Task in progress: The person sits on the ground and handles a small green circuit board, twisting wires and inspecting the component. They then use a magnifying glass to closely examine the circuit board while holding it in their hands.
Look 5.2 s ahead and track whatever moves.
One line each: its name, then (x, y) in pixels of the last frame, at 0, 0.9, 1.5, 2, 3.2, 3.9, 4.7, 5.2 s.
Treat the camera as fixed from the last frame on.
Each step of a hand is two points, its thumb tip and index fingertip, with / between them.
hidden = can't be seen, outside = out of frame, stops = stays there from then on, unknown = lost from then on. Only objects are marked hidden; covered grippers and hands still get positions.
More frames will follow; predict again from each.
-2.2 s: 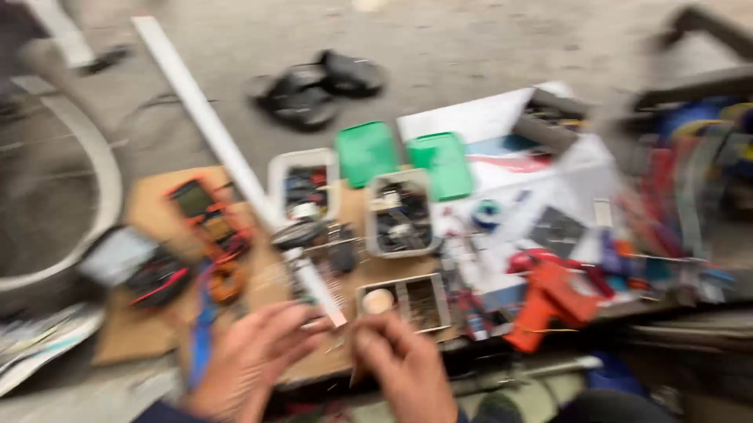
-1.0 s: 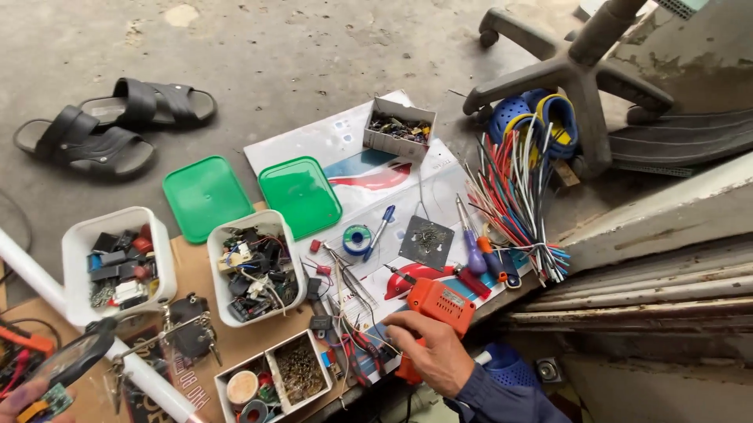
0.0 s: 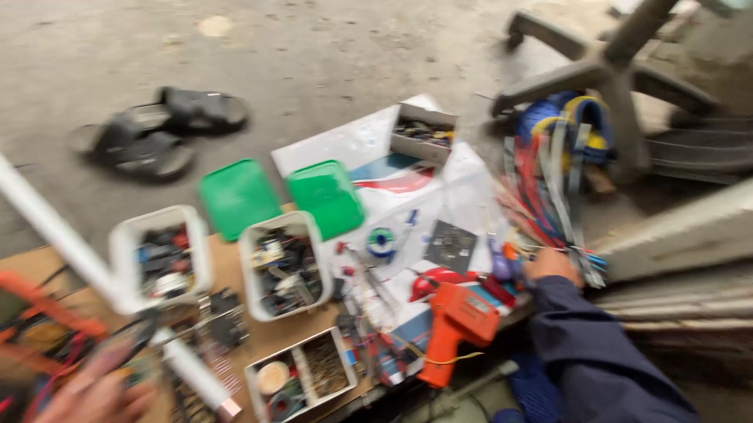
small green circuit board: hidden (163, 396) hidden hidden hidden hidden (170, 418) outside
magnifying glass with dark blue handle: (490, 286) (319, 328) outside outside outside outside (272, 382) (256, 390)
right hand: (530, 268)/(542, 269) (297, 389)/(279, 369) outside outside outside outside outside outside

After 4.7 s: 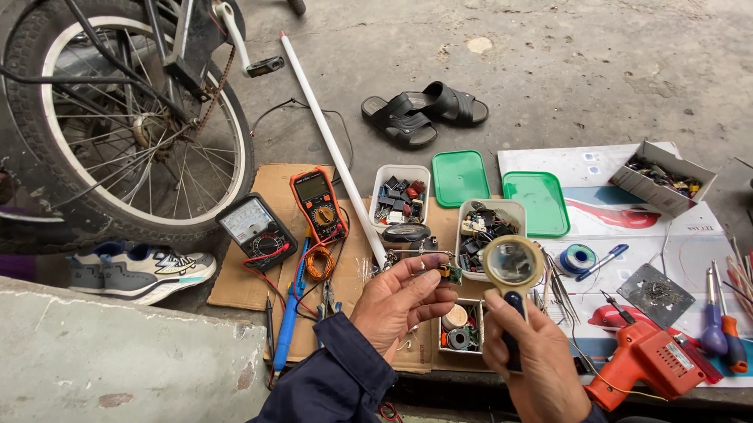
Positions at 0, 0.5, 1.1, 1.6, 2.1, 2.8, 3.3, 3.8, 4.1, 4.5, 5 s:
small green circuit board: (449, 274) (466, 285) (468, 290) (472, 290) (471, 291) stops
left hand: (435, 277)/(444, 260) (449, 288)/(455, 275) (462, 301)/(464, 278) (465, 304)/(470, 274) (465, 307)/(470, 275) (462, 307)/(468, 275) (463, 309)/(468, 278) stops
right hand: (489, 294)/(496, 313) (490, 289)/(473, 302) (484, 300)/(479, 296) (483, 304)/(485, 298) (482, 303)/(483, 298) (484, 305)/(483, 297) (482, 304)/(482, 298) (482, 305)/(481, 296) (478, 307)/(477, 297) stops

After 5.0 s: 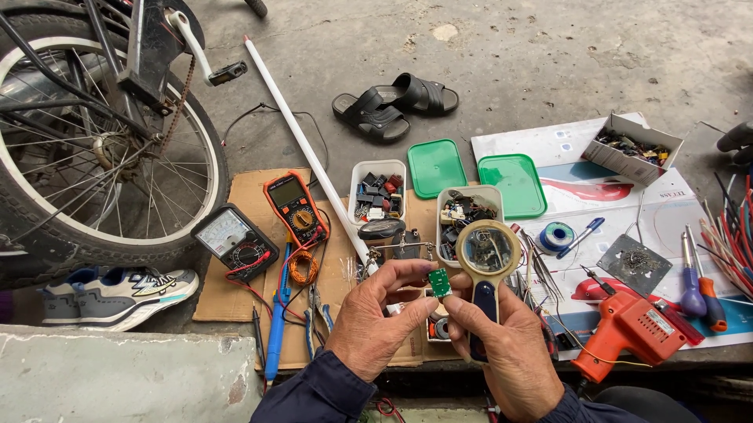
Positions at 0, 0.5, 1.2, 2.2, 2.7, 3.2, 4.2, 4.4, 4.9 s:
right hand: (448, 298)/(449, 285) (448, 298)/(450, 286) (447, 298)/(448, 286) (447, 299)/(448, 288) (452, 295)/(451, 285) (450, 296)/(449, 285) (467, 281)/(458, 298) (467, 283)/(459, 297) (461, 289)/(455, 302)

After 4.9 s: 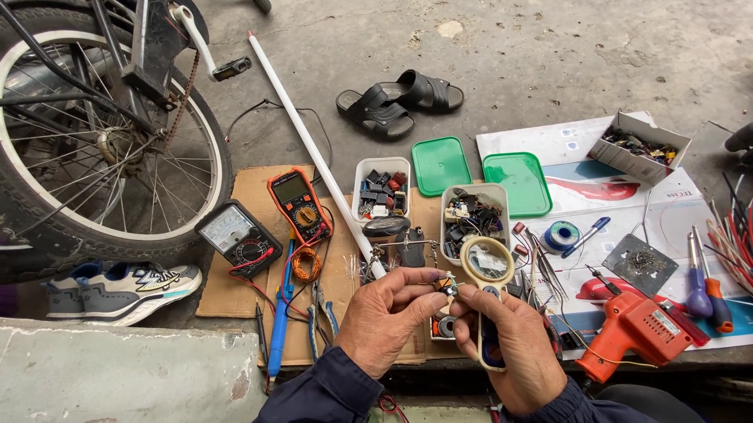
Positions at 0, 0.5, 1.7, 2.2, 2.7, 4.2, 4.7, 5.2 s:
magnifying glass with dark blue handle: (489, 290) (492, 287) (486, 275) (485, 274) (487, 272) (489, 272) (488, 273) (498, 272)
left hand: (441, 298)/(444, 275) (438, 295)/(436, 271) (435, 297)/(442, 264) (433, 298)/(436, 266) (432, 297)/(435, 265) (426, 292)/(437, 279) (423, 291)/(434, 277) (429, 296)/(434, 277)
right hand: (464, 286)/(459, 300) (466, 285)/(457, 288) (455, 286)/(449, 281) (451, 288)/(452, 290) (466, 280)/(451, 280) (456, 284)/(456, 280) (456, 285)/(454, 280) (465, 279)/(463, 277)

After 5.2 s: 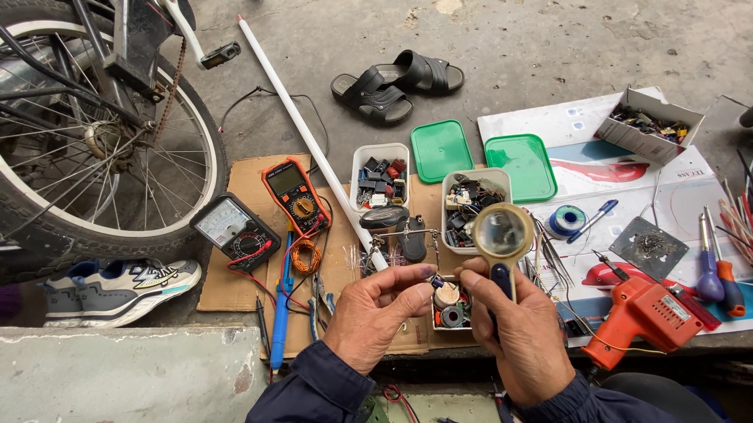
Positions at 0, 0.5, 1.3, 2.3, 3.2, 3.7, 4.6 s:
small green circuit board: (437, 283) (425, 281) (429, 290) (428, 375) (445, 403) (421, 387) (424, 389)
magnifying glass with dark blue handle: (501, 264) (496, 264) (485, 270) (573, 323) (533, 401) (504, 387) (486, 390)
left hand: (430, 291)/(434, 270) (429, 292)/(427, 265) (430, 300)/(434, 272) (422, 392)/(422, 368) (435, 417)/(433, 394) (411, 397)/(408, 381) (421, 401)/(415, 382)
right hand: (467, 272)/(465, 270) (454, 278)/(451, 271) (453, 285)/(451, 276) (532, 316)/(505, 351) (508, 376)/(497, 397) (475, 378)/(467, 382) (456, 387)/(451, 382)

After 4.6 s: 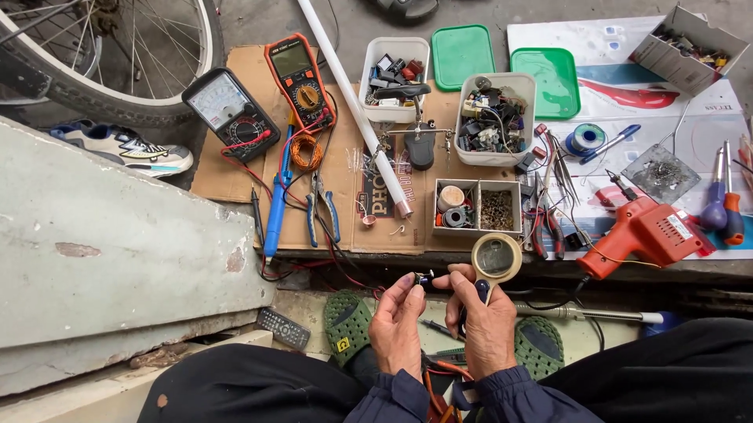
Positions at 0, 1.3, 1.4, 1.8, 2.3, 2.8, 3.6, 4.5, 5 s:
left hand: (417, 291)/(412, 277) (429, 291)/(416, 277) (430, 291)/(416, 276) (432, 292)/(415, 277) (430, 291)/(416, 275) (431, 292)/(418, 274) (432, 295)/(419, 276) (433, 298)/(422, 277) (436, 300)/(427, 279)
right hand: (456, 275)/(451, 272) (455, 276)/(445, 271) (454, 277)/(445, 271) (454, 280)/(446, 274) (453, 279)/(446, 274) (452, 280)/(446, 274) (453, 279)/(446, 273) (454, 275)/(448, 275) (452, 274)/(442, 287)

